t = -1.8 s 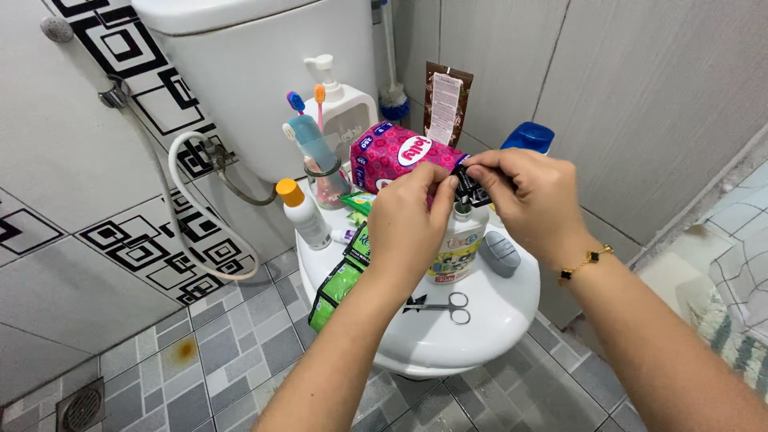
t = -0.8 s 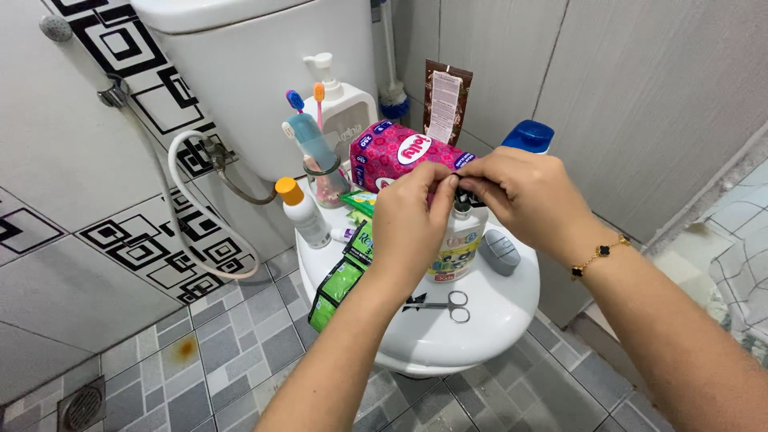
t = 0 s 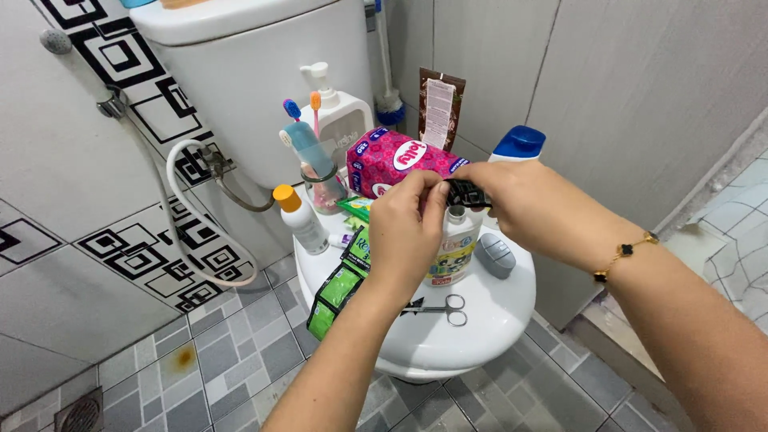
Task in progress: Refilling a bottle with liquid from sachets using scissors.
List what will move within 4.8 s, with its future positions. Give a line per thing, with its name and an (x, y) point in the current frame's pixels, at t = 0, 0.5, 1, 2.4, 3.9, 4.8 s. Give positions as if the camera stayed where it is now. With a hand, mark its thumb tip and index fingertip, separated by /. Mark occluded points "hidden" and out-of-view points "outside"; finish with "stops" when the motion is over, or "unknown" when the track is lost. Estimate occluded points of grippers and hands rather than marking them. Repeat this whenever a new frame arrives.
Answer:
small green and black sachet piece: (464, 193) (457, 192) (457, 194) (463, 195) (444, 198) (433, 197)
left hand: (443, 185)/(440, 187) (444, 184)/(440, 187) (446, 188)/(443, 189) (455, 200)/(448, 195) (441, 206)/(436, 198) (444, 216)/(429, 185)
right hand: (484, 203)/(456, 178) (469, 195)/(466, 187) (465, 199)/(459, 188) (471, 198)/(464, 190) (455, 203)/(461, 197) (463, 205)/(459, 193)

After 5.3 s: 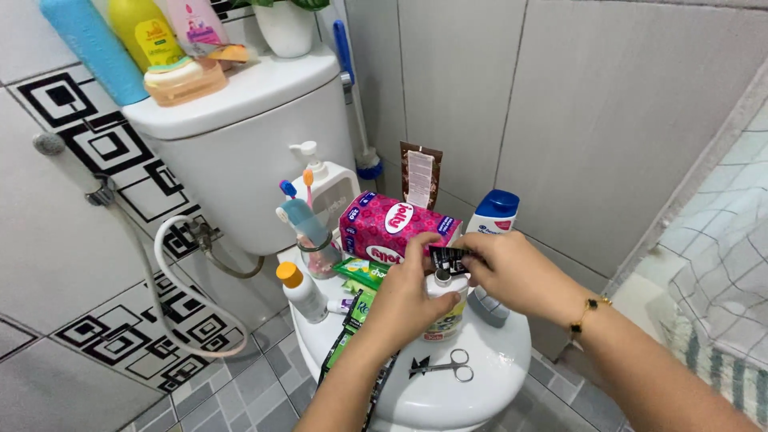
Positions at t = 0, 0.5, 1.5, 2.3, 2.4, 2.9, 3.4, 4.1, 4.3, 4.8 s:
small green and black sachet piece: (448, 259) (458, 250) (451, 257) (453, 255) (453, 255) (451, 254) (453, 257) (456, 257) (452, 239) (422, 353)
left hand: (457, 297)/(437, 237) (458, 301)/(434, 226) (433, 263)/(437, 255) (437, 260)/(432, 257) (434, 260)/(432, 258) (438, 261)/(428, 264) (434, 265)/(427, 267) (431, 266)/(431, 265) (429, 239)/(425, 231) (415, 321)/(407, 317)
right hand: (463, 260)/(453, 250) (484, 253)/(469, 242) (468, 266)/(459, 253) (452, 263)/(447, 253) (455, 261)/(447, 253) (459, 258)/(444, 247) (462, 263)/(451, 254) (465, 263)/(453, 248) (456, 244)/(447, 233) (455, 335)/(455, 321)

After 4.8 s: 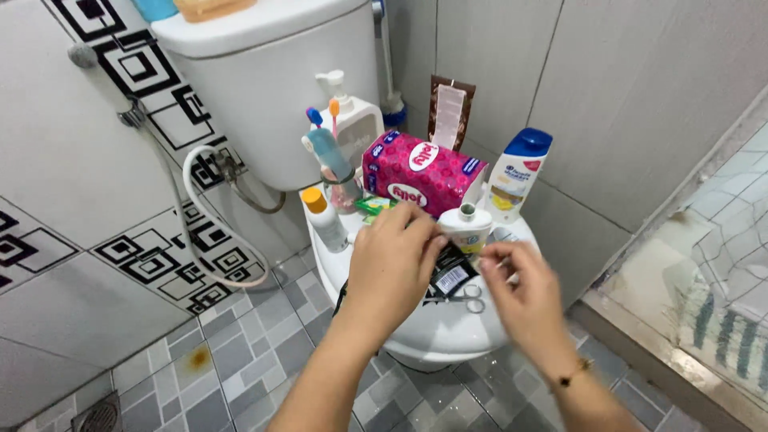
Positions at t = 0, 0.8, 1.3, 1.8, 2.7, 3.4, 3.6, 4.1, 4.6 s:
small metal scissors: (462, 299) (469, 320) (486, 306) (441, 328) (430, 345) (418, 326) (416, 326) (415, 326) (411, 317)
small green and black sachet piece: (451, 271) (438, 297) stops
strip of green Rejoice sachets: (343, 298) (368, 284) (383, 268) (379, 269) (358, 296) (349, 290) (350, 291) (350, 290) (357, 291)
left hand: (446, 242)/(439, 238) (418, 313)/(418, 306) (390, 278)/(376, 257) (403, 269)/(358, 232) (365, 285)/(366, 274) (367, 279)/(360, 262) (370, 282)/(362, 262) (376, 290)/(367, 267) (380, 290)/(370, 264)
right hand: (482, 264)/(483, 252) (496, 350)/(478, 324) (508, 321)/(502, 312) (476, 350)/(456, 322) (441, 353)/(423, 355) (418, 340)/(409, 341) (422, 343)/(412, 344) (420, 339)/(410, 344) (429, 329)/(410, 344)

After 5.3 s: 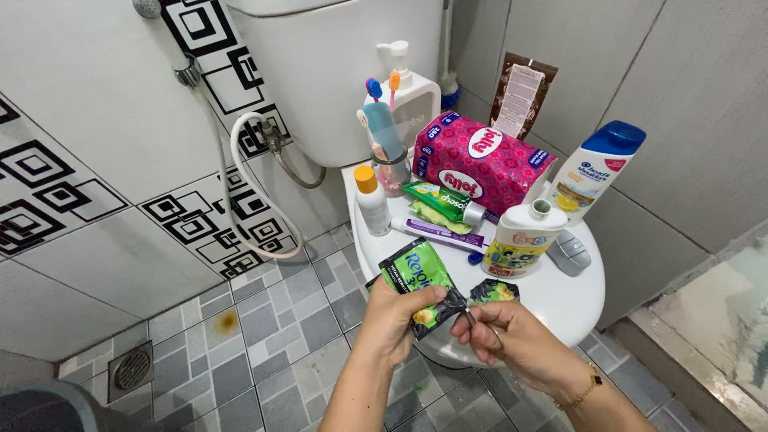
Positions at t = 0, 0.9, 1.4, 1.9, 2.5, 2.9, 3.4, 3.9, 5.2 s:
small metal scissors: (468, 316) (468, 303) (467, 296) (470, 302) (467, 299) (467, 305) (456, 290) (459, 287) hidden
strip of green Rejoice sachets: (421, 286) (422, 289) (423, 291) (422, 304) (407, 292) (404, 288) (387, 271) (390, 274) (410, 260)
green Rejoice sachet: hidden hidden hidden hidden hidden hidden (416, 283) (425, 292) (376, 307)
left hand: (443, 292)/(434, 265) (449, 304)/(443, 279) (446, 309)/(446, 283) (440, 316)/(431, 267) (427, 302)/(422, 258) (423, 304)/(427, 271) (431, 298)/(435, 266) (438, 305)/(445, 271) (370, 300)/(376, 291)
right hand: (473, 327)/(458, 334) (468, 299)/(463, 314) (446, 307)/(460, 316) (453, 311)/(470, 326) (446, 295)/(458, 321) (445, 301)/(455, 326) (440, 283)/(443, 307) (438, 274)/(439, 298) (432, 280)/(429, 276)

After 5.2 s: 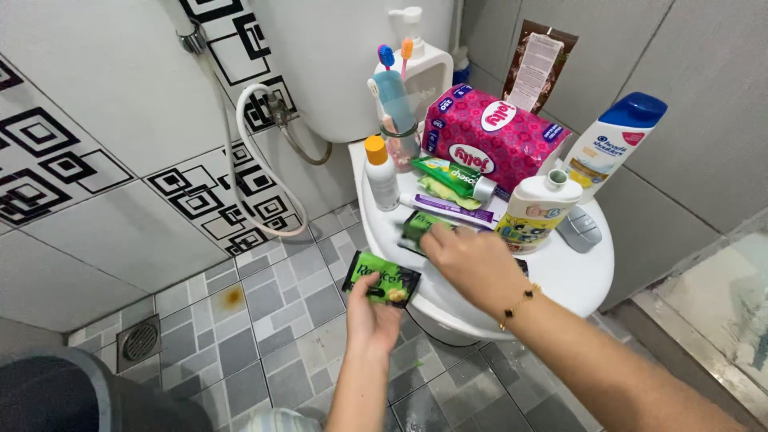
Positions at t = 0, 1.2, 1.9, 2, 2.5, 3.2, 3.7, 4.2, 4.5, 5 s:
small metal scissors: hidden (481, 251) (459, 279) (460, 279) (474, 278) (476, 279) (473, 279) (475, 278) (474, 275) (468, 267)
green Rejoice sachet: (382, 280) (433, 241) (404, 221) (414, 223) (426, 227) (441, 235) (448, 246) (449, 250) (445, 269) (441, 266)
left hand: (375, 273)/(381, 264) (434, 244)/(424, 233) (409, 228)/(411, 222) (417, 231)/(419, 224) (438, 234)/(440, 233) (453, 256)/(451, 262) (429, 221)/(432, 228) (436, 229)/(436, 237) (445, 242)/(439, 248) (447, 247)/(441, 256)
right hand: (442, 253)/(439, 249) (451, 246)/(450, 247) (436, 304)/(441, 302) (438, 301)/(446, 301) (448, 293)/(466, 301) (452, 287)/(454, 294) (449, 292)/(452, 296) (453, 290)/(461, 302) (459, 293)/(468, 307) (444, 279)/(460, 292)

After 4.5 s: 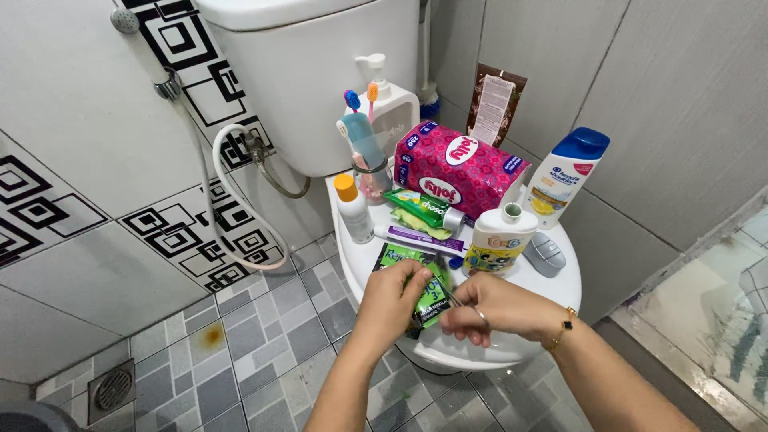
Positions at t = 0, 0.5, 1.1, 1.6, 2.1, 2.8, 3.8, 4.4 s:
small metal scissors: (457, 301) (451, 294) (436, 273) hidden hidden (462, 304) (463, 301) (448, 311)
green Rejoice sachet: (430, 296) (426, 294) (406, 285) (393, 271) (382, 271) (426, 294) (435, 294) (386, 284)
green and black sachet half: hidden hidden (417, 324) (414, 319) (416, 306) hidden hidden (414, 308)
left hand: (427, 270)/(423, 276) (431, 275)/(425, 284) (413, 268)/(414, 266) (384, 255)/(385, 253) (361, 259)/(362, 249) (429, 285)/(415, 255) (442, 295)/(430, 266) (383, 281)/(373, 262)
right hand: (443, 320)/(453, 334) (429, 307)/(444, 319) (416, 282)/(421, 286) (420, 334)/(419, 310) (424, 293)/(432, 274) (450, 335)/(473, 332) (457, 323)/(470, 318) (434, 338)/(454, 299)

